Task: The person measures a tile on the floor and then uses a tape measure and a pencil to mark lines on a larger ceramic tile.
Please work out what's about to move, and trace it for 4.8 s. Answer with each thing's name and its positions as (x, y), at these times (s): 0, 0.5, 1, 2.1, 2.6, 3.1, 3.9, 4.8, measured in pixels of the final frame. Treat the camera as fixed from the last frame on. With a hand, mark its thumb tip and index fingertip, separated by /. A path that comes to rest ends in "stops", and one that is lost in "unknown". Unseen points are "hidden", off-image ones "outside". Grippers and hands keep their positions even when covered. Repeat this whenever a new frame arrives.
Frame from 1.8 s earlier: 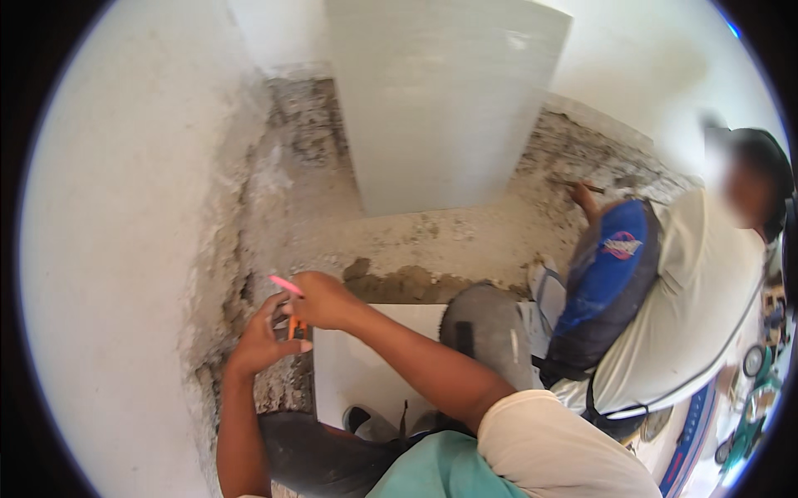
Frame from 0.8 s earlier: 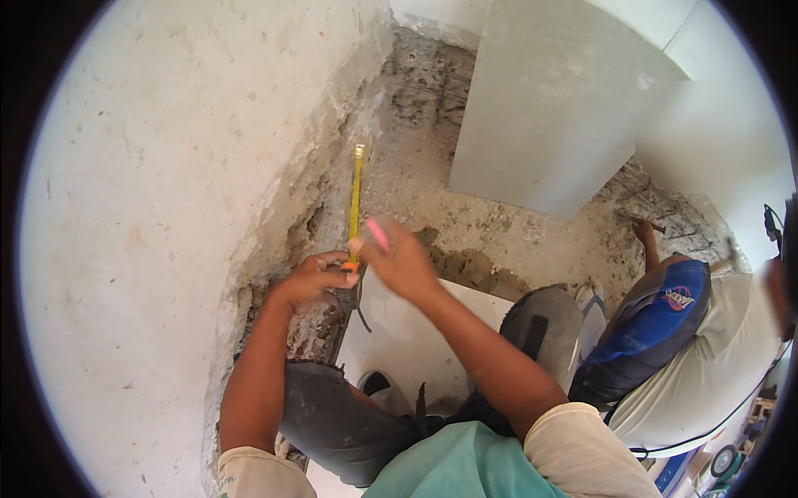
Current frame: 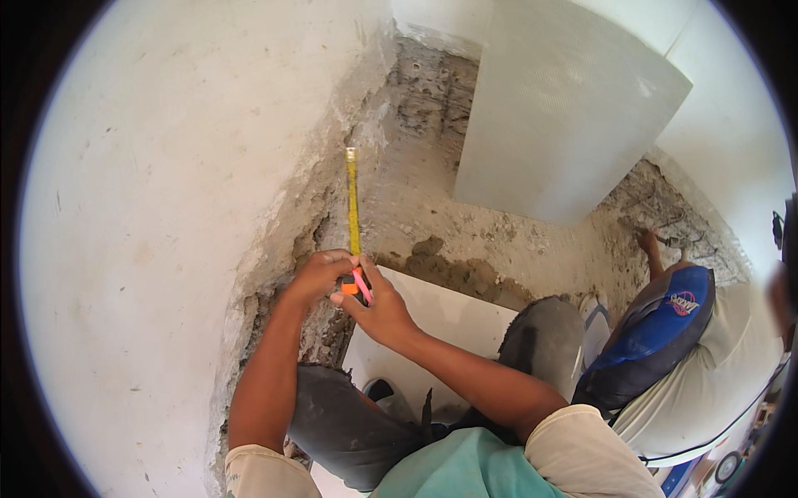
orange tape measure with yellow blade: (350, 286) (368, 366) (368, 373) (368, 370) (372, 324) (385, 290) stops
pink pencil: (363, 286) (379, 368) (382, 364) (376, 368) (385, 316) (399, 279) stops
left hand: (356, 259)/(360, 267) (355, 224)/(355, 232) (362, 262)/(343, 244) (346, 276)/(336, 256) (345, 276)/(337, 257) (337, 272)/(329, 258) stops
right hand: (337, 300)/(367, 259) (359, 373)/(371, 348) (364, 366)/(368, 366) (356, 374)/(372, 365) (365, 315)/(376, 312) (382, 276)/(389, 285) (379, 274)/(384, 282) (382, 270)/(386, 279)

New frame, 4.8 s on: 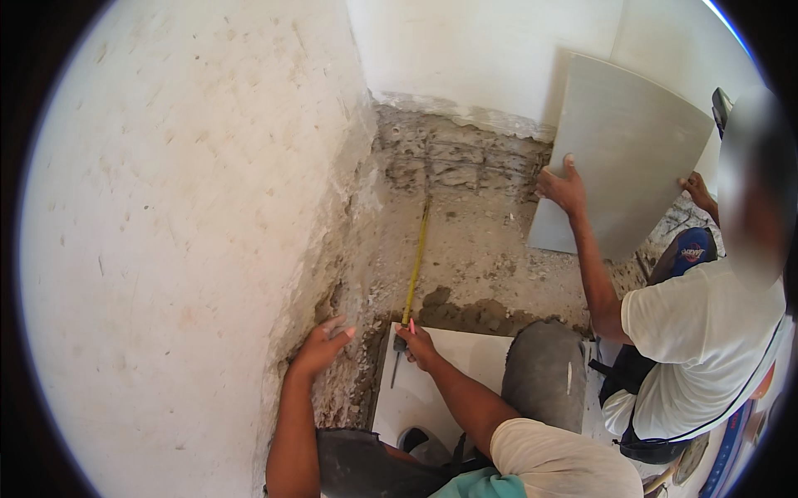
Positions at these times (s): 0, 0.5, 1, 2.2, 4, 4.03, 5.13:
orange tape measure with yellow blade: (401, 339) (400, 339) (400, 339) (361, 355) (389, 434) (390, 433) (396, 435)
pink pencil: (413, 326) (410, 325) (411, 326) (380, 340) (422, 315) (421, 315) (444, 311)
left hand: (353, 331)/(344, 320) (350, 331)/(341, 321) (351, 332)/(341, 321) (368, 317)/(370, 327) (406, 446)/(396, 438) (406, 446)/(396, 437) (408, 435)/(404, 434)
right hand: (397, 326)/(402, 334) (394, 325)/(400, 332) (395, 325)/(398, 332) (366, 340)/(359, 336) (410, 323)/(415, 331) (410, 323)/(415, 331) (428, 315)/(434, 324)

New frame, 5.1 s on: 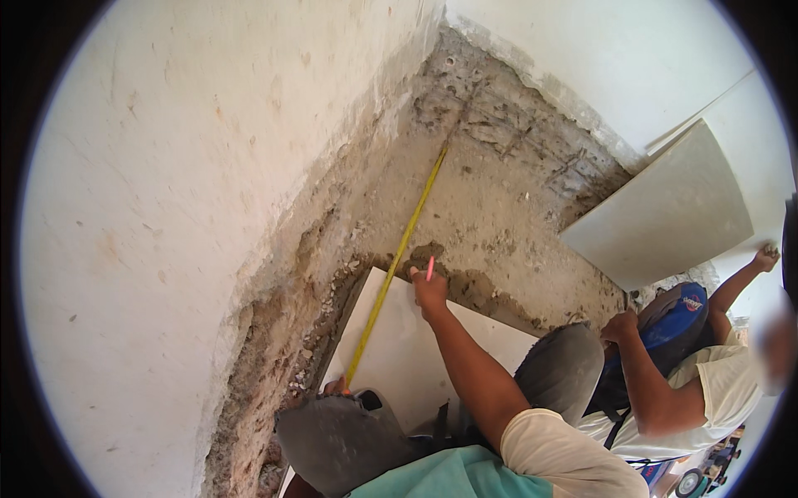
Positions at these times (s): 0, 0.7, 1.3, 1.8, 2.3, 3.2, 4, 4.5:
pink pencil: (430, 269) (447, 262) (440, 250) (405, 217) (391, 238) (390, 241) stops
left hand: (358, 392)/(351, 389) (354, 386)/(351, 389) (353, 376)/(355, 383) (363, 400)/(347, 371) stops
right hand: (413, 268)/(416, 279) (434, 260)/(439, 264) (429, 245)/(429, 239) (400, 235)/(403, 243) (385, 256)/(391, 256) stops

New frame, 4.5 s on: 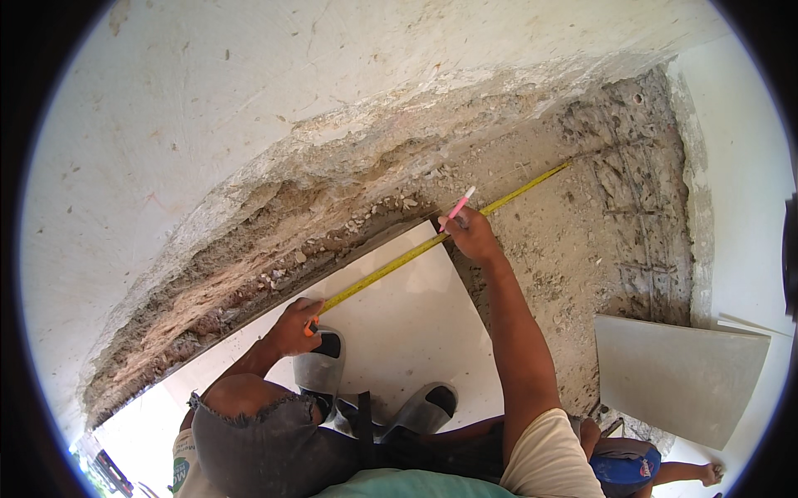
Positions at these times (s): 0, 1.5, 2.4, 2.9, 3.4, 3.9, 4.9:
orange tape measure with yellow blade: (312, 325) (177, 366) hidden outside hidden hidden hidden
pink pencil: (458, 209) (526, 354) hidden hidden hidden hidden hidden
left hand: (317, 339)/(322, 301) (186, 386)/(192, 342) unknown
right hand: (443, 221)/(448, 222) (513, 347)/(503, 350) unknown

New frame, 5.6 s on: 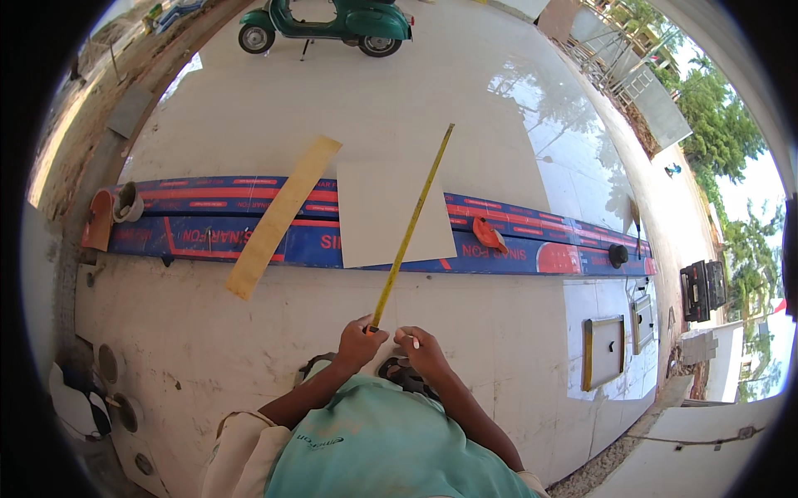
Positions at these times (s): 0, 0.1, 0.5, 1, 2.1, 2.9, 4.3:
orange tape measure with yellow blade: (372, 330) (389, 323) (435, 273) (459, 236) (481, 202) (405, 203) (368, 174)
pink pencil: (414, 341) (430, 328) (458, 269) (470, 230) (486, 199) (407, 200) (370, 159)
left hand: (384, 336)/(379, 326) (402, 322)/(396, 313) (436, 266)/(430, 268) (439, 236)/(449, 236) (345, 285)/(343, 286) (353, 313)/(346, 333) (341, 278)/(338, 283)
right hand: (399, 335)/(395, 335) (414, 321)/(411, 322) (442, 261)/(433, 268) (461, 238)/(452, 235) (492, 207)/(481, 208) (414, 210)/(400, 201) (371, 168)/(367, 159)

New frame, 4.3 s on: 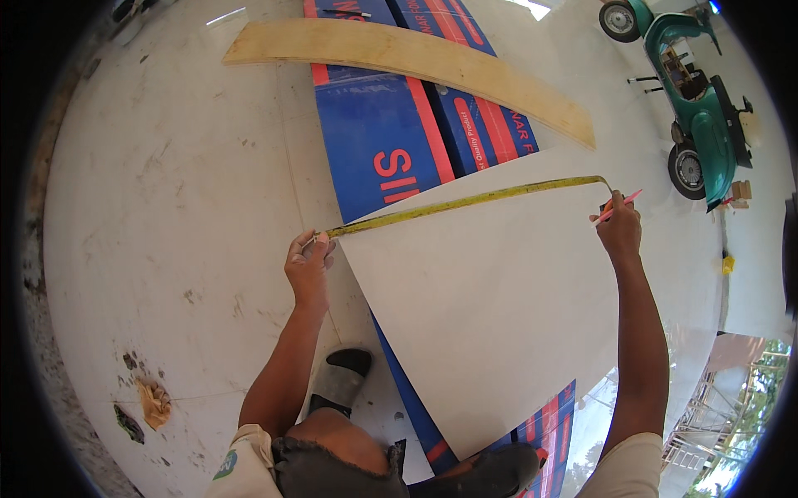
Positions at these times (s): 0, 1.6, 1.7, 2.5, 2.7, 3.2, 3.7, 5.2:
orange tape measure with yellow blade: (610, 208) (570, 220) (570, 220) (415, 199) (419, 200) (569, 222) (566, 212) (564, 194)
pink pencil: (617, 207) (571, 220) (572, 221) (570, 222) (569, 222) (568, 223) (566, 216) (565, 198)
left hand: (324, 235)/(315, 230) (404, 274)/(350, 217) (404, 276)/(351, 217) (388, 259)/(340, 204) (388, 256)/(341, 201) (348, 246)/(350, 222) (342, 242)/(338, 228) (415, 243)/(395, 209)
right hand: (597, 218)/(613, 200) (548, 219)/(566, 223) (548, 219)/(566, 224) (548, 206)/(564, 207) (547, 208)/(563, 208) (545, 223)/(564, 219) (542, 218)/(563, 208) (546, 205)/(562, 193)

